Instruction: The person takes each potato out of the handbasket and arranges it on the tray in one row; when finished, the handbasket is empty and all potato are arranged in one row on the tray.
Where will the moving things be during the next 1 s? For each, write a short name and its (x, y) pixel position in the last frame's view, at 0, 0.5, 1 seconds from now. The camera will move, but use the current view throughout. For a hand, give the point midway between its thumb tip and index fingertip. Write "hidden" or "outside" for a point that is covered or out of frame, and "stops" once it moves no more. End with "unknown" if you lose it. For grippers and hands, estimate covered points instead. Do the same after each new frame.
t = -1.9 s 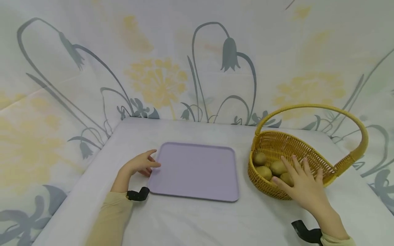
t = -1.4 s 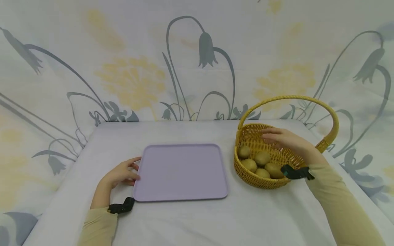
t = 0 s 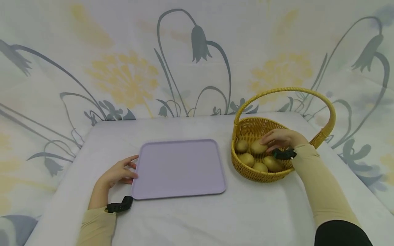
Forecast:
yellow potato: (259, 147) (252, 144) (215, 147)
right hand: (261, 142) (255, 139) (217, 142)

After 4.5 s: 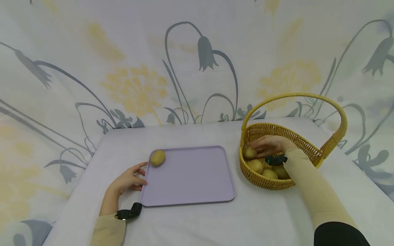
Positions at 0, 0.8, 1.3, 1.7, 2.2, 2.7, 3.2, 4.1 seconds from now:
yellow potato: (250, 153) (251, 153) (257, 149) (245, 154) (210, 156) (182, 154) (169, 160) (170, 157)
right hand: (252, 147) (254, 150) (259, 146) (246, 150) (212, 152) (186, 151) (172, 155) (180, 143)

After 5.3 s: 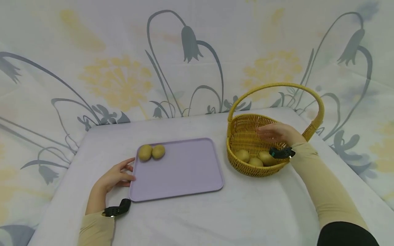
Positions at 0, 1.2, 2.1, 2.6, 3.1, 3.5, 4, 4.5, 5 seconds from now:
yellow potato: (267, 158) (263, 153) (208, 145) (176, 147) (171, 150) (171, 150) (173, 147) stops
right hand: (257, 130) (256, 146) (206, 137) (177, 139) (172, 143) (173, 142) (186, 136) (217, 133) (246, 129)

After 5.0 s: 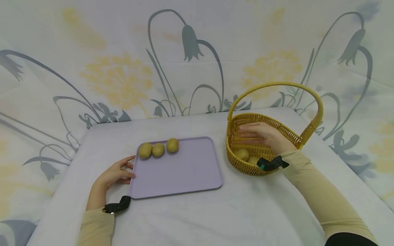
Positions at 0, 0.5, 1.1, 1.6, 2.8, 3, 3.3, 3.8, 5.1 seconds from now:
yellow potato: (242, 154) (242, 154) (242, 156) (241, 151) (191, 146) (188, 145) (186, 147) stops
right hand: (245, 128) (242, 141) (240, 151) (242, 144) (194, 139) (191, 139) (189, 141) (188, 139) (248, 142)

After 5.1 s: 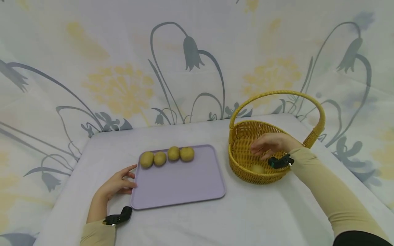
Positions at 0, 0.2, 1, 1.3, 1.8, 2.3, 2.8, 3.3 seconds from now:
yellow potato: (257, 169) (258, 169) (242, 161) (242, 161) (243, 164) (242, 160) (224, 141) hidden
right hand: (250, 149) (251, 159) (250, 133) (246, 146) (240, 160) (240, 158) (227, 138) unknown

